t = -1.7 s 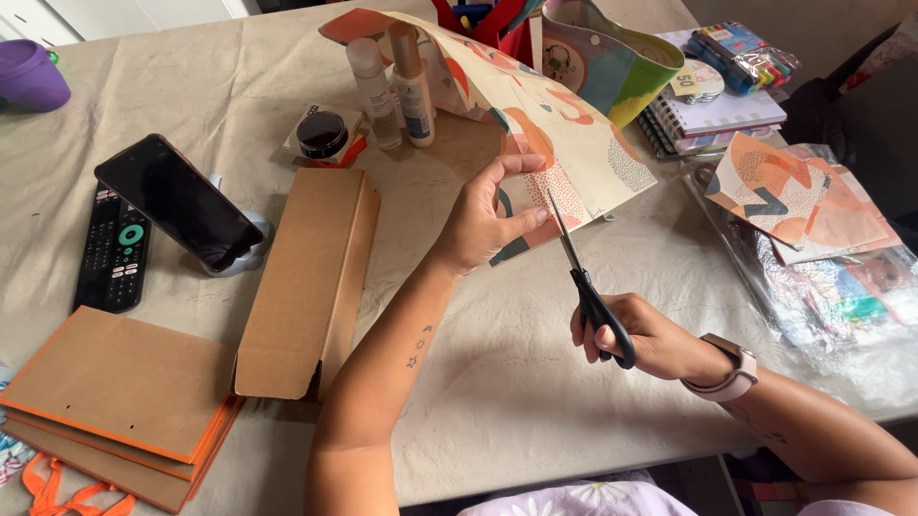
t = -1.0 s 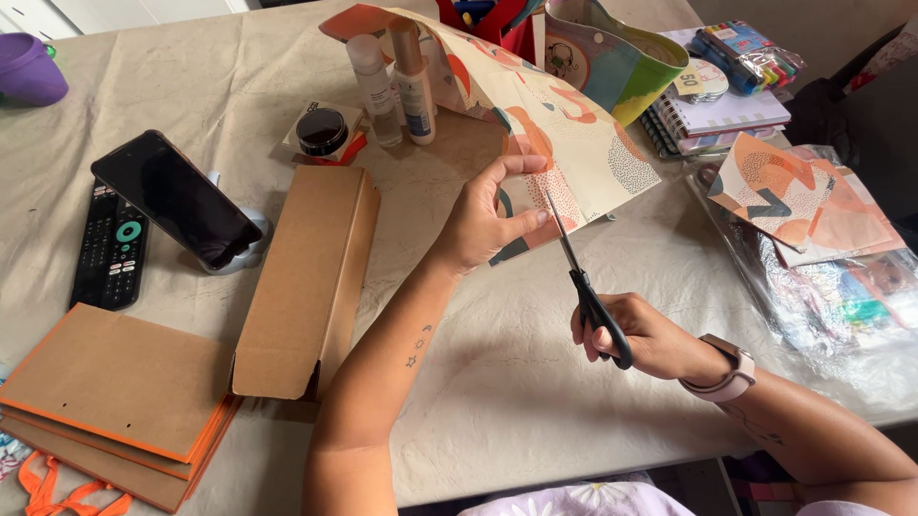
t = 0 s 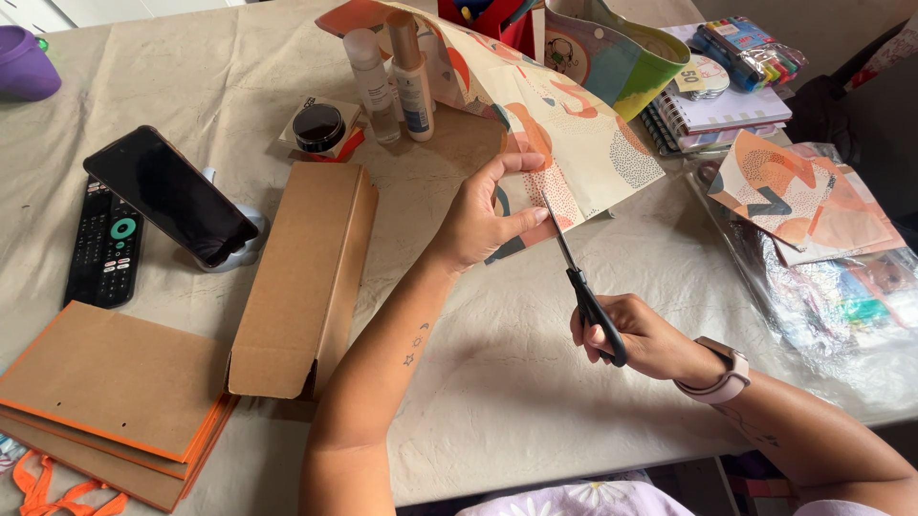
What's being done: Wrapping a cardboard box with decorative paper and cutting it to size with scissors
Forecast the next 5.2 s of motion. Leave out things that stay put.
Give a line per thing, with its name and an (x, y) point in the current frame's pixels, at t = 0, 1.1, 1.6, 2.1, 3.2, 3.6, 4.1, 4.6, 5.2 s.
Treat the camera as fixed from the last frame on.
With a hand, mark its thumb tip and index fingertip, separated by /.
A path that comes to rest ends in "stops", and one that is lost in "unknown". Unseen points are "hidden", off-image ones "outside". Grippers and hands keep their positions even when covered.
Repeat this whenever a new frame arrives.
black-handled scissors: (577, 280) (575, 280) (573, 282) (575, 286) (582, 284) (582, 283) (576, 292) (570, 285) (552, 270)
large patterned wrapping paper sheet: (534, 103) (535, 103) (538, 102) (538, 108) (546, 117) (547, 116) (543, 118) (538, 116) (550, 122)
left hand: (546, 212)/(538, 157) (545, 217)/(542, 160) (535, 186)/(535, 155) (541, 213)/(544, 158) (555, 238)/(567, 181) (556, 239)/(568, 181) (519, 170)/(518, 147) (524, 193)/(526, 150) (515, 201)/(523, 151)
right hand: (582, 335)/(593, 365) (576, 331)/(591, 360) (576, 336)/(590, 360) (592, 343)/(591, 371) (590, 333)/(590, 363) (587, 332)/(592, 363) (581, 335)/(584, 363) (581, 332)/(590, 370) (563, 316)/(556, 344)

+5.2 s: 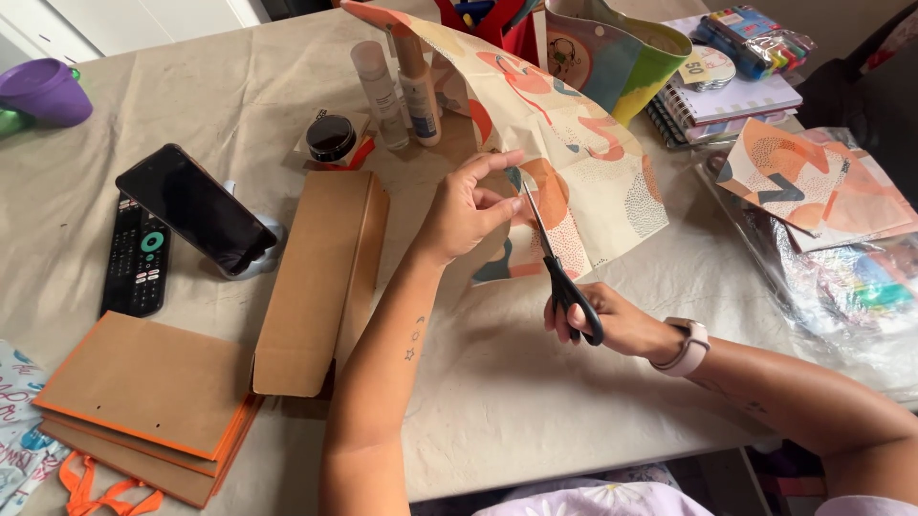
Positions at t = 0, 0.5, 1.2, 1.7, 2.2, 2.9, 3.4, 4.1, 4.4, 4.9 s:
black-handled scissors: (554, 268) (552, 257) (551, 258) (552, 258) (551, 264) (556, 265) (554, 256) (549, 255) stops
left hand: (516, 203)/(521, 155) (521, 209)/(526, 153) (522, 210)/(526, 154) (522, 210)/(525, 150) (499, 158)/(467, 113) (509, 186)/(493, 131) (530, 204)/(510, 141) (474, 141)/(465, 119) (489, 155)/(473, 127) (516, 169)/(496, 146)
right hand: (565, 312)/(562, 340) (566, 304)/(561, 333) (558, 306)/(560, 335) (555, 304)/(561, 336) (559, 312)/(565, 344) (581, 305)/(568, 343) (583, 297)/(559, 336) (573, 296)/(553, 335) (574, 294)/(553, 333) (567, 290)/(549, 325)

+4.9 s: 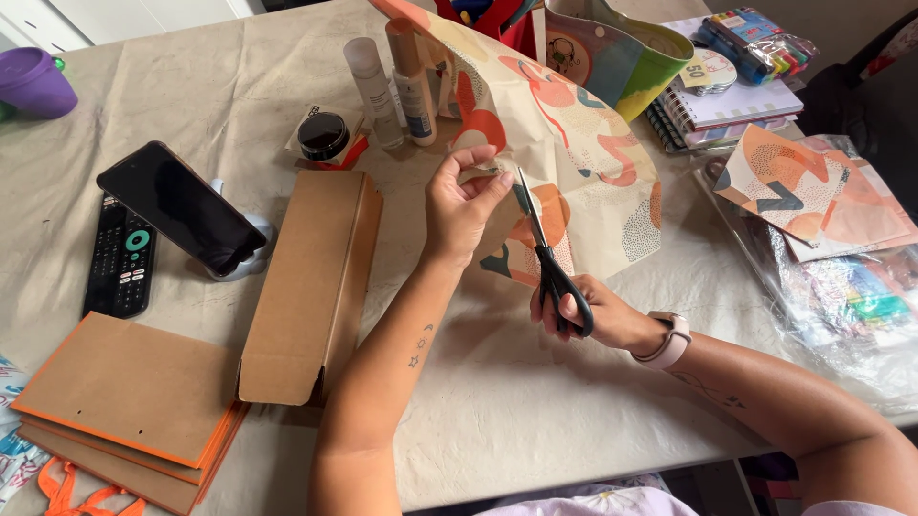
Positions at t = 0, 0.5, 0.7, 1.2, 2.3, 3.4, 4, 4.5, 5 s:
black-handled scissors: (545, 257) (545, 255) (544, 254) (545, 256) (549, 244) (549, 247) (547, 243) (545, 243) (552, 237)
large patterned wrapping paper sheet: (542, 129) (545, 130) (545, 131) (547, 131) (547, 137) (558, 146) (557, 146) (556, 148) (569, 151)
left hand: (511, 173)/(491, 149) (514, 177)/(496, 152) (512, 177)/(494, 151) (513, 177)/(495, 152) (452, 133)/(415, 157) (517, 182)/(503, 140) (519, 185)/(506, 143) (518, 184)/(506, 141) (529, 195)/(517, 151)
right hand: (560, 299)/(542, 333) (553, 297)/(541, 329) (550, 297)/(543, 329) (548, 300)/(546, 332) (558, 293)/(541, 321) (563, 296)/(546, 326) (554, 292)/(544, 325) (546, 289)/(545, 325) (553, 279)/(545, 320)

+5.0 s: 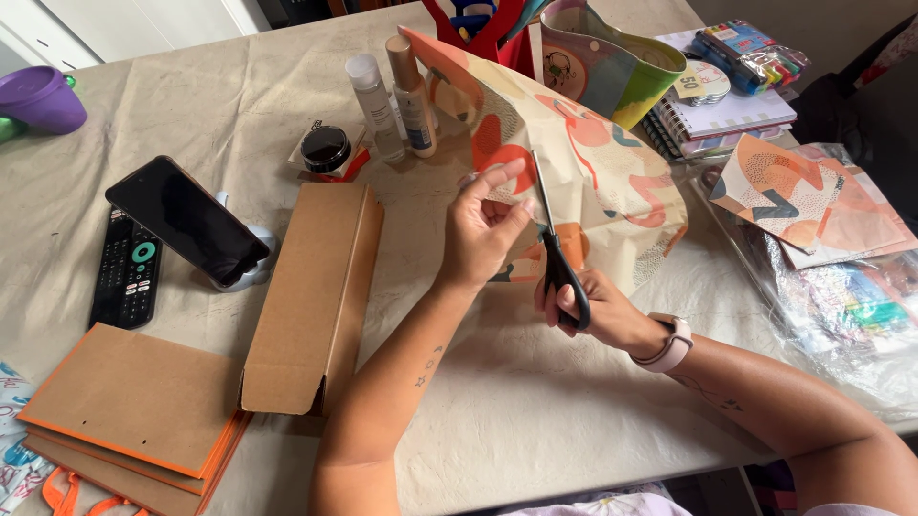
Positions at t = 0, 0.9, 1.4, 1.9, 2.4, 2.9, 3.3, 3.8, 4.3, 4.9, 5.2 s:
black-handled scissors: (551, 242) (555, 238) (567, 251) (601, 258) (585, 250) (520, 258) (515, 261) (510, 257) (501, 241) stops
large patterned wrapping paper sheet: (567, 158) (579, 167) (580, 173) (599, 179) (574, 147) (507, 151) (504, 154) (499, 159) (497, 157) (488, 161) (490, 161)
left hand: (528, 201)/(516, 159) (537, 206)/(526, 165) (469, 262)/(485, 235) (460, 138)/(520, 160) (483, 80)/(425, 7) (394, 141)/(354, 105) (402, 188)/(409, 201) (470, 202)/(443, 231) (471, 205)/(444, 239) (475, 202)/(464, 200) (475, 203)/(464, 201)
right hand: (552, 283)/(546, 324) (552, 282)/(552, 320) (576, 295)/(571, 341) (620, 304)/(607, 352) (605, 307)/(591, 343) (532, 292)/(546, 339) (522, 292)/(537, 340) (512, 283)/(530, 334) (512, 267)/(529, 312) (514, 277)/(528, 316) (513, 280)/(528, 317)

